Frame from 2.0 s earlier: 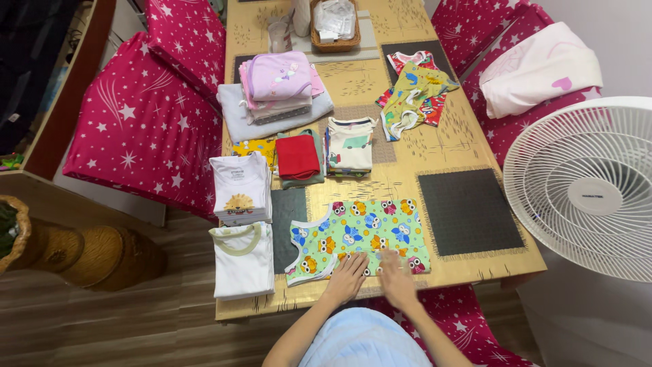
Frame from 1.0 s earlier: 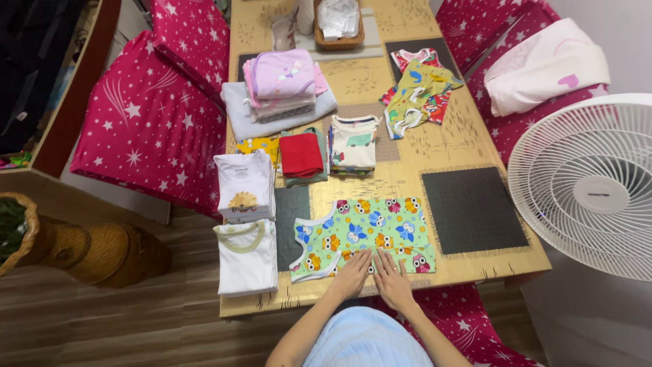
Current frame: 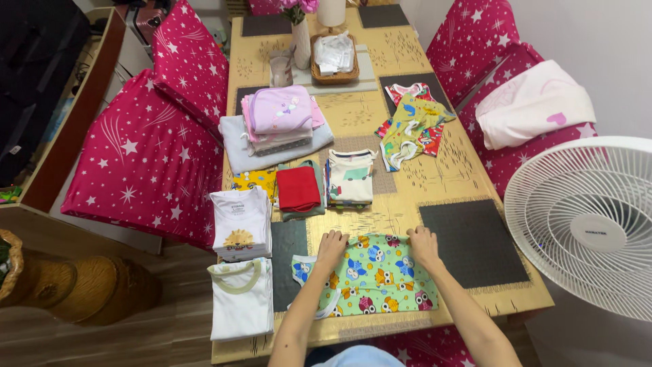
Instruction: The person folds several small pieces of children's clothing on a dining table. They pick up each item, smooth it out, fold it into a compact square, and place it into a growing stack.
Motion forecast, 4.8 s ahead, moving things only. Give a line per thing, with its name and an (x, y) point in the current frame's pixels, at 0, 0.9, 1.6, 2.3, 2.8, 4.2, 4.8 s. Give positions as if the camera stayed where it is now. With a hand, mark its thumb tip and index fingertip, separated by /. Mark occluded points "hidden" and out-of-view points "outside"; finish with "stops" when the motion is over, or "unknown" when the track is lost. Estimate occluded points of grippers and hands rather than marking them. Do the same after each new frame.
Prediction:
green owl-print tank top: (369, 275) (362, 284) (366, 285) (349, 289) (362, 286) (363, 288) (370, 287)
left hand: (345, 244)/(348, 233) (348, 288)/(345, 282) (358, 279)/(353, 259) (294, 264)/(295, 262) (291, 272)/(293, 268) (290, 310)/(288, 304) (331, 292)/(327, 286)
right hand: (411, 240)/(407, 231) (423, 280)/(421, 267) (402, 270)/(409, 251) (355, 279)/(349, 257) (333, 290)/(330, 268) (300, 291)/(298, 281) (320, 257)/(323, 256)

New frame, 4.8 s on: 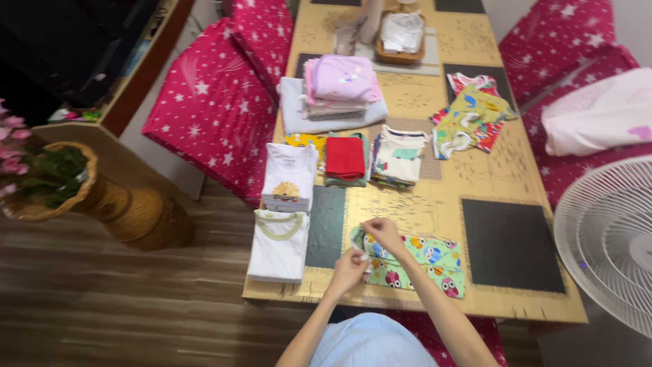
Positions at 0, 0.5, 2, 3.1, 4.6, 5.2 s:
green owl-print tank top: (410, 263) (424, 264) (377, 253) (384, 250) (383, 248) (382, 242)
left hand: (368, 260)/(365, 255) (418, 272)/(419, 264) (358, 253)/(352, 247) (360, 242)/(359, 235) (366, 225)/(362, 224) (381, 248)/(383, 232)
right hand: (363, 226)/(365, 227) (435, 234)/(433, 236) (396, 245)/(398, 240) (408, 242)/(406, 239) (404, 227)/(406, 233) (383, 247)/(387, 228)

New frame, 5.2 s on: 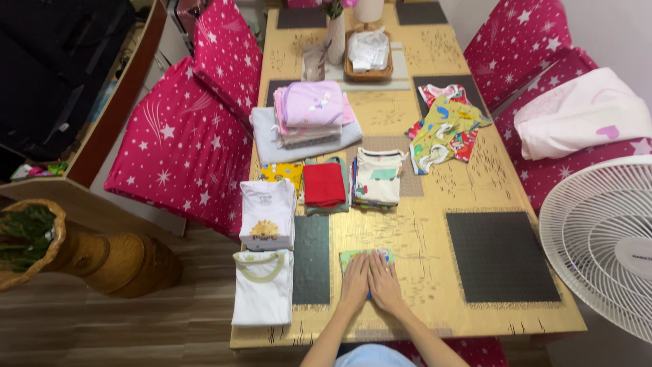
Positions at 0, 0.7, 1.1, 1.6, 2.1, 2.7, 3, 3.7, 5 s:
green owl-print tank top: (367, 267) (372, 272) (374, 272) (368, 275) (372, 277) (370, 278) (369, 278) (370, 283) (307, 157)
left hand: (367, 273)/(368, 256) (364, 273)/(360, 252) (372, 276)/(361, 252) (349, 259)/(339, 251) (357, 263)/(355, 260) (346, 268)/(339, 257) (370, 281)/(369, 261) (359, 280)/(344, 271) (264, 165)/(265, 167)
right hand: (368, 273)/(371, 252) (388, 262)/(398, 252) (395, 278)/(399, 282) (385, 254)/(395, 249) (394, 263)/(398, 259) (390, 267)/(404, 253) (370, 284)/(371, 261) (381, 279)/(397, 268) (320, 151)/(321, 146)

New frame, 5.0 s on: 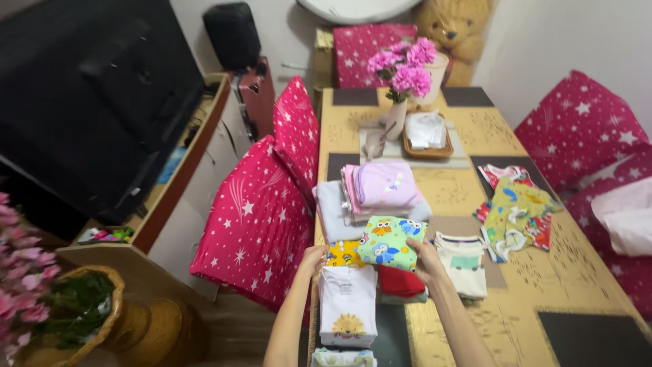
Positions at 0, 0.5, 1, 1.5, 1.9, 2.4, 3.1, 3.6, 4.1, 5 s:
green owl-print tank top: (391, 242) (398, 236) (439, 251) (544, 317) (450, 339) (429, 359) (429, 363) (426, 360) (424, 361) (435, 357)
folded bright yellow bee-print garment: (344, 254) (350, 248) (353, 220) (456, 333) outside outside hidden hidden hidden hidden
left hand: (332, 242)/(332, 243) (346, 237)/(344, 236) (347, 221)/(344, 207) (441, 334)/(439, 315) (410, 354)/(427, 361) (407, 351)/(423, 354) outside/(422, 363) outside/(436, 348) outside/(389, 351) (446, 356)/(418, 350)
right hand: (409, 238)/(406, 230) (410, 231)/(406, 226) (458, 256)/(451, 246) (579, 342)/(568, 320) (492, 357)/(477, 347) outside outside/(461, 349) outside/(440, 352) outside/(477, 356) (462, 366)/(458, 358)

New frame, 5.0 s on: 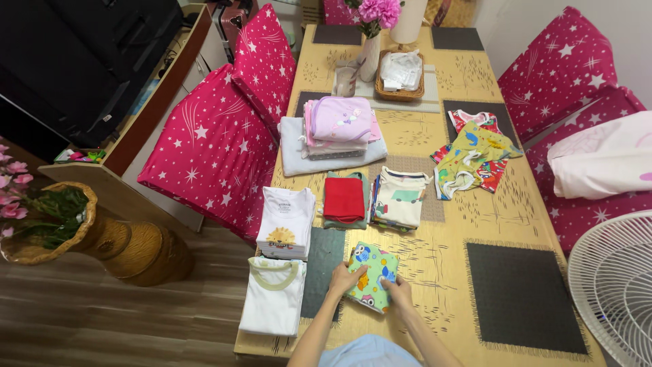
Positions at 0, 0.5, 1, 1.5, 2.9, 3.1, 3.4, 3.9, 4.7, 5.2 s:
green owl-print tank top: (371, 276) (368, 275) (355, 263) (343, 256) (339, 226) stops
mustard dinosaur-print tank top: (472, 153) (472, 153) (472, 153) (472, 153) (472, 153) (472, 153) (479, 157) (464, 215) (447, 274) (449, 244)
red patterned tank top: (489, 172) (489, 172) (489, 172) (489, 172) (489, 172) (489, 172) (491, 173) (484, 231) (466, 285) (466, 285)
left hand: (368, 268)/(349, 265) (363, 269)/(351, 265) (349, 257)/(340, 248) (357, 302)/(351, 262) (446, 206)/(448, 200) (446, 211)/(446, 203) (450, 217)/(452, 211) (462, 276)/(465, 269) (433, 356)/(438, 330) (425, 265)/(429, 251)
right hand: (379, 276)/(380, 272) (376, 273)/(385, 267) (365, 263)/(372, 251) (358, 266)/(365, 250) (453, 207)/(450, 202) (455, 215)/(451, 212) (455, 224)/(457, 218) (452, 268)/(453, 251) outside (439, 256)/(442, 243)

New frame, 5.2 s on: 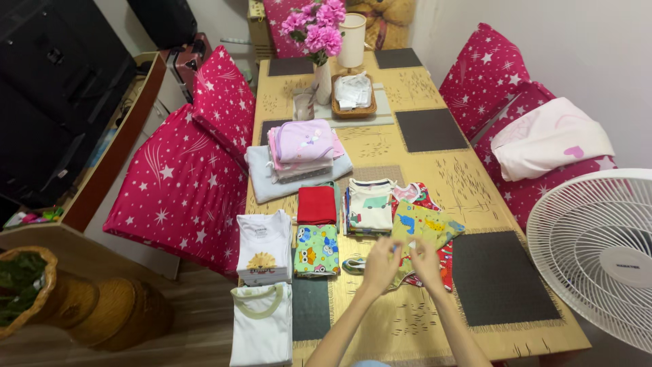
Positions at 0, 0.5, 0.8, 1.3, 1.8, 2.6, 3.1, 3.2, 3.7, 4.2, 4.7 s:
mustard dinosaur-print tank top: (418, 232) (402, 251) (376, 275) (373, 282) (336, 329) outside outside outside outside outside (312, 330)
red patterned tank top: (436, 253) (427, 253) (449, 242) (444, 260) stops
left hand: (401, 256)/(401, 242) (362, 289)/(367, 278) (320, 294)/(318, 286) (364, 280)/(365, 258) (317, 311)/(310, 276) outside outside outside outside outside (228, 286)/(230, 271)
right hand: (412, 247)/(412, 234) (416, 280)/(426, 263) (447, 267)/(457, 262) (391, 269)/(396, 267) (306, 295)/(301, 283) (269, 333)/(274, 316) (280, 323)/(287, 307) (275, 319)/(277, 307) (304, 282)/(306, 280) (358, 286)/(355, 278) (390, 274)/(397, 251)

